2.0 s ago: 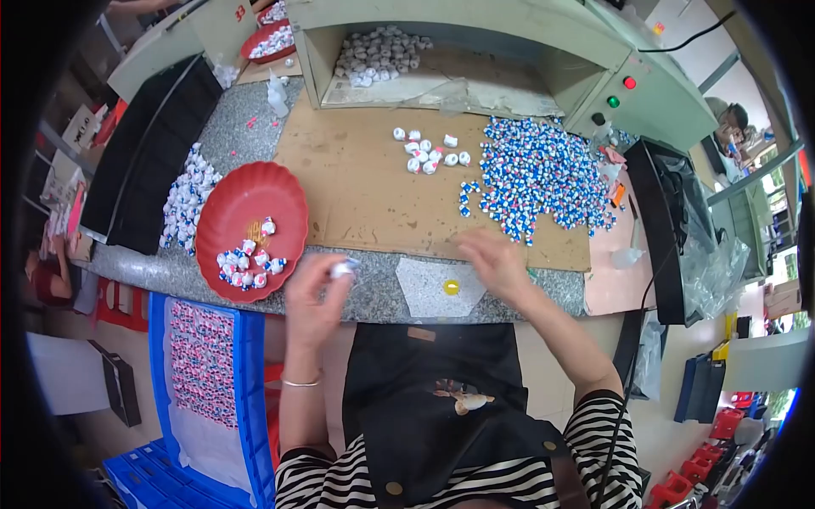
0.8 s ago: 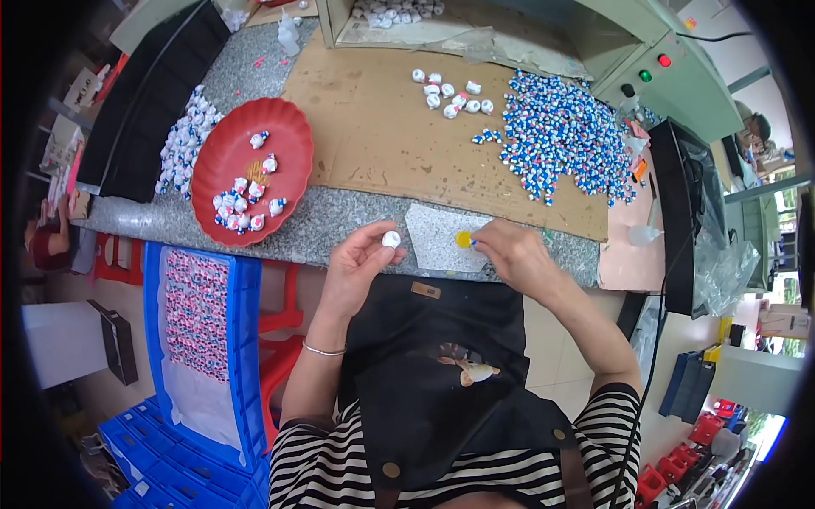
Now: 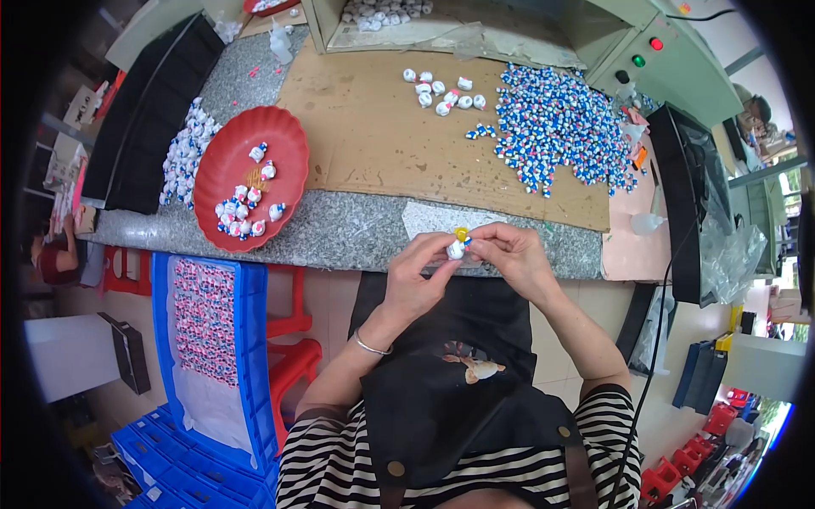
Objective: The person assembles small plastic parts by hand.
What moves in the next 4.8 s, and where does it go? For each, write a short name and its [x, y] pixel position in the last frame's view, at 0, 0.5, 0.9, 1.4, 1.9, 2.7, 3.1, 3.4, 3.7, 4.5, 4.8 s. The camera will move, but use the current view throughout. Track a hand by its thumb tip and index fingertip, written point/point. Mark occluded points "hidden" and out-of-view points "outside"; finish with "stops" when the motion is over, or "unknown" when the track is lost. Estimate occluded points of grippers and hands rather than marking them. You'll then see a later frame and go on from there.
small blue figurine body: [466, 241] [451, 249] hidden hidden hidden hidden hidden hidden hidden hidden hidden
white plastic figurine head: [423, 88] [423, 88] [423, 88] [412, 149] [400, 228] [456, 251] [457, 264] [399, 217] hidden hidden hidden
small blue figurine body: hidden hidden hidden hidden [471, 239] [470, 243] [467, 264] [411, 217] hidden hidden hidden
white plastic figurine head: [443, 108] [443, 108] [443, 108] [443, 108] [443, 108] [443, 108] [443, 108] [443, 108] [443, 108] [421, 203] [407, 234]
small blue figurine body: hidden hidden hidden hidden hidden hidden hidden hidden [528, 187] [512, 201] [500, 214]
left hand: [456, 260]/[455, 237] [440, 250]/[456, 241] [288, 188]/[276, 159] [432, 109]/[430, 94] [391, 235]/[399, 214] [453, 262]/[451, 239] [454, 264]/[470, 254] [393, 227]/[398, 213] [294, 178]/[283, 152] [413, 219]/[419, 197] [409, 247]/[410, 221]
right hand: [472, 244]/[467, 240] [458, 255]/[453, 245] [482, 147]/[469, 132] [509, 202]/[510, 196] [480, 243]/[475, 235] [474, 248]/[468, 239] [473, 270]/[472, 261] [493, 246]/[491, 232] [538, 194]/[535, 187] [522, 208]/[522, 207] [513, 218]/[511, 213]

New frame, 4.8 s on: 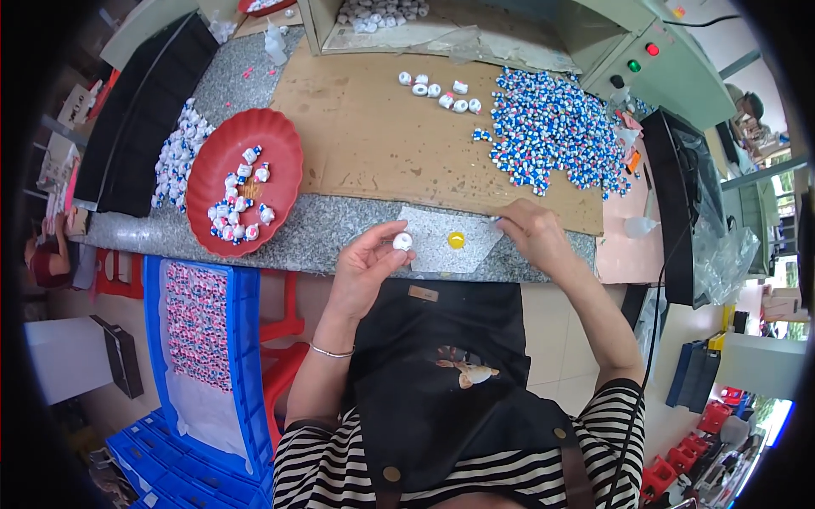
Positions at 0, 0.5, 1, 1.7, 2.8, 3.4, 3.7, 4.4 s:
white plastic figurine head: [402, 242] [400, 247] [438, 254] [422, 248] [660, 312] hidden hidden hidden
small blue figurine body: [494, 219] [479, 232] [462, 247] [433, 246] [650, 315] hidden hidden hidden
left hand: [403, 253]/[404, 227] [406, 260]/[400, 236] [439, 266]/[437, 242] [417, 252]/[427, 237] [353, 136]/[357, 129] [321, 136]/[323, 131] [370, 115]/[370, 112] [404, 87]/[403, 73]
right hand: [507, 223]/[505, 217] [474, 253]/[468, 247] [467, 252]/[464, 248] [452, 253]/[443, 238] [655, 316]/[651, 310] [740, 237]/[740, 233] [622, 344]/[618, 344] [543, 209]/[544, 201]

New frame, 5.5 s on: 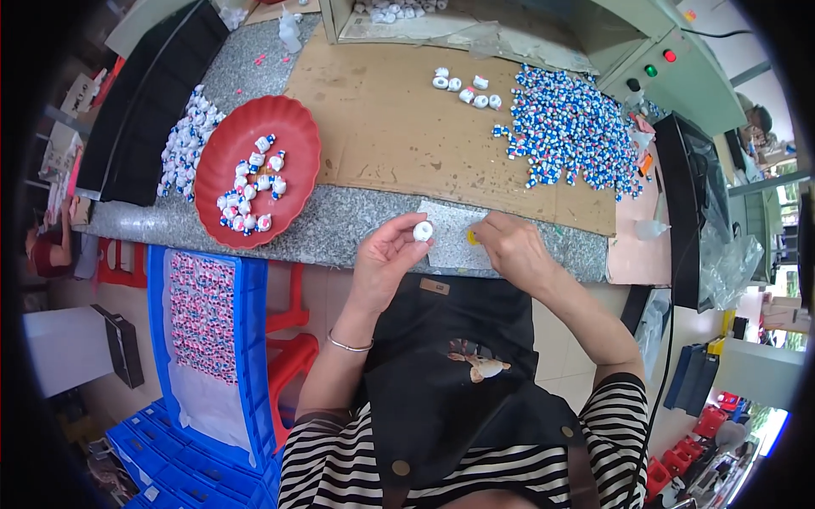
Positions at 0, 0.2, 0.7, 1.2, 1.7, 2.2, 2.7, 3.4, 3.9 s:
white plastic figurine head: [423, 230] [427, 240] [462, 246] [488, 261] [284, 180] [277, 183] [266, 183] [271, 179] hidden
small blue figurine body: hidden hidden [480, 240] [494, 260] [283, 168] [274, 174] [272, 179] [278, 174] hidden
small translucent glue bottle: [651, 229] [651, 229] [651, 229] [651, 229] [653, 234] [587, 243] [509, 243] [516, 243] [648, 244]
left hand: [423, 245]/[422, 215] [431, 255]/[427, 231] [458, 259]/[462, 236] [478, 262]/[497, 254] [280, 187]/[276, 166] [277, 195]/[263, 171] [278, 199]/[271, 183] [281, 197]/[274, 183] [396, 156]/[397, 137]
right hand: [487, 239]/[480, 231] [485, 244]/[478, 236] [487, 244]/[481, 240] [500, 264]/[498, 255] [642, 234]/[668, 240] [575, 247]/[575, 227] [509, 258]/[514, 235] [516, 260]/[522, 240] [633, 243]/[640, 235]

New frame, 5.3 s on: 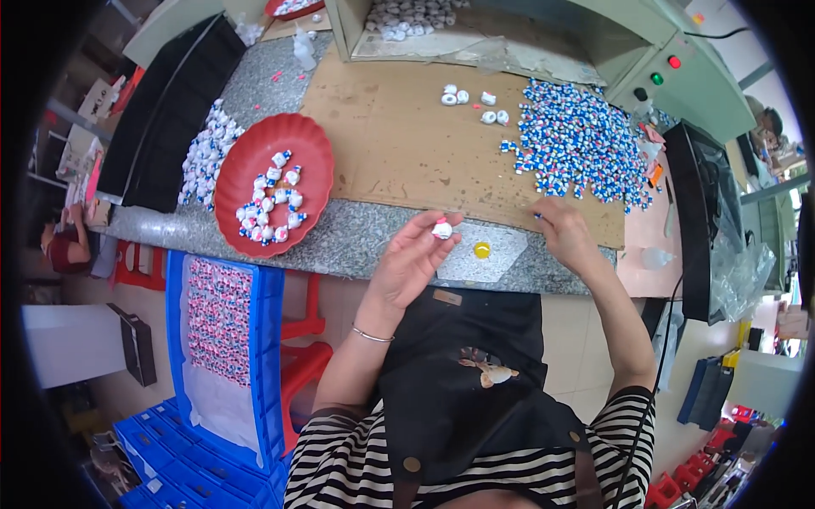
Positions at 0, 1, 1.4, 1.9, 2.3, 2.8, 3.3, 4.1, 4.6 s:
white plastic figurine head: [442, 230] [426, 235] [447, 238] [442, 228] [410, 221] [544, 183] [680, 102] hidden hidden
tiny pink plastic piece: [442, 220] [432, 235] [457, 234] [427, 190] [407, 164] [384, 143] stops
white plastic figurine head: [448, 99] [448, 99] [448, 99] [448, 99] [448, 99] [448, 99] [448, 99] [447, 104] [440, 214]
left hand: [430, 233]/[437, 213] [433, 245]/[431, 222] [450, 242]/[446, 225] [451, 240]/[443, 222] [420, 232]/[416, 210] [519, 212]/[525, 189] [405, 216]/[408, 202] [448, 111]/[443, 98] [440, 226]/[443, 197]
right hand: [540, 218]/[532, 212] [535, 214]/[536, 207] [461, 240]/[464, 227] [465, 225]/[462, 216] [416, 173]/[413, 159] [550, 175]/[537, 160] [704, 112]/[697, 109] [537, 220]/[538, 213] [534, 213]/[530, 204]

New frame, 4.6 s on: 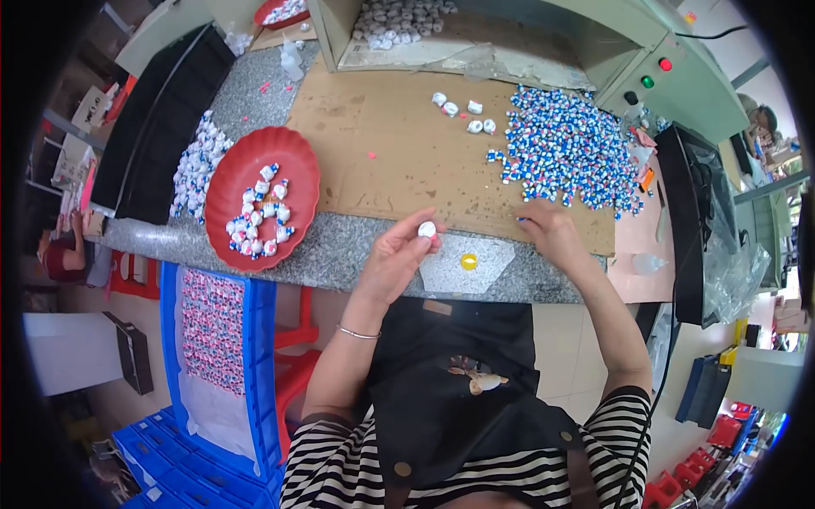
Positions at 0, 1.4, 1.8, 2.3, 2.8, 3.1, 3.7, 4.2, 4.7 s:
small blue figurine body: [522, 220] [475, 268] [460, 282] hidden hidden hidden hidden hidden hidden
white plastic figurine head: [427, 230] [463, 276] [451, 282] [243, 192] hidden hidden hidden hidden hidden
white plastic figurine head: [450, 109] [450, 109] [450, 109] [450, 109] [450, 109] [450, 109] [456, 126] [387, 258] [417, 257]
small blue figurine body: hidden hidden hidden hidden [531, 218] [531, 229] [542, 226] [495, 250] [489, 256]
left hand: [428, 241]/[431, 211] [461, 283]/[463, 262] [448, 280]/[463, 270] [283, 201]/[274, 169] [366, 156]/[369, 153] [325, 106]/[329, 101] [464, 135]/[462, 124] [393, 270]/[392, 242] [421, 270]/[416, 245]
right hand: [524, 224]/[520, 216] [479, 276]/[474, 267] [462, 287]/[460, 278] [497, 169]/[490, 162] [532, 223]/[528, 213] [537, 237]/[535, 230] [546, 229]/[546, 225] [510, 255]/[506, 248] [488, 274]/[471, 262]

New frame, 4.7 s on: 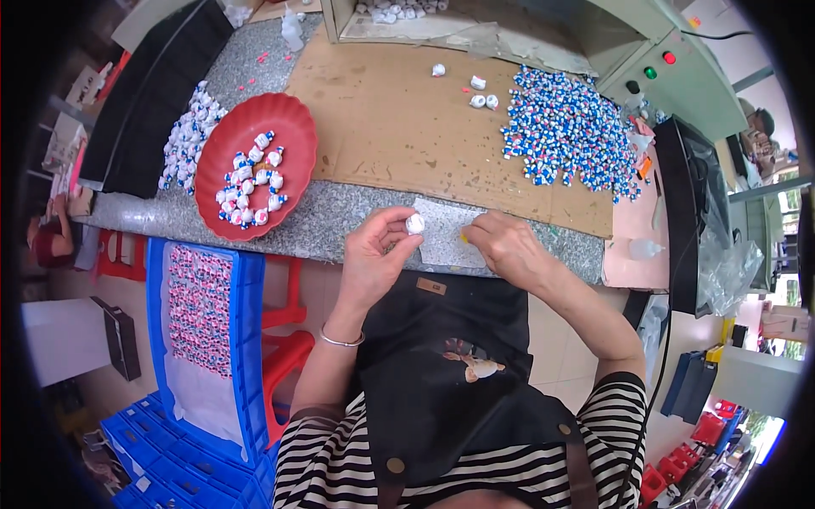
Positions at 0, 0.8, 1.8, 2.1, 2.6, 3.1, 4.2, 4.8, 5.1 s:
white plastic figurine head: [415, 224] [470, 240] hidden hidden hidden hidden hidden hidden hidden
white plastic figurine head: [438, 70] [438, 70] [438, 70] [440, 77] [407, 214] [418, 234] [464, 249] hidden hidden
small blue figurine body: hidden hidden hidden hidden [526, 197] [517, 202] [476, 244] hidden hidden
left hand: [418, 239]/[414, 213] [461, 244]/[476, 234] [369, 119]/[371, 101] [437, 85]/[438, 67] [401, 227]/[407, 203] [417, 247]/[419, 219] [456, 257]/[466, 238] [294, 170]/[291, 146] [450, 112]/[454, 102]
right hand: [486, 248]/[469, 233] [481, 249]/[478, 238] [525, 185]/[519, 177] [528, 200]/[524, 193] [530, 201]/[528, 196] [522, 209]/[521, 204] [481, 249]/[477, 241] [542, 191]/[542, 180] [545, 194]/[540, 184]

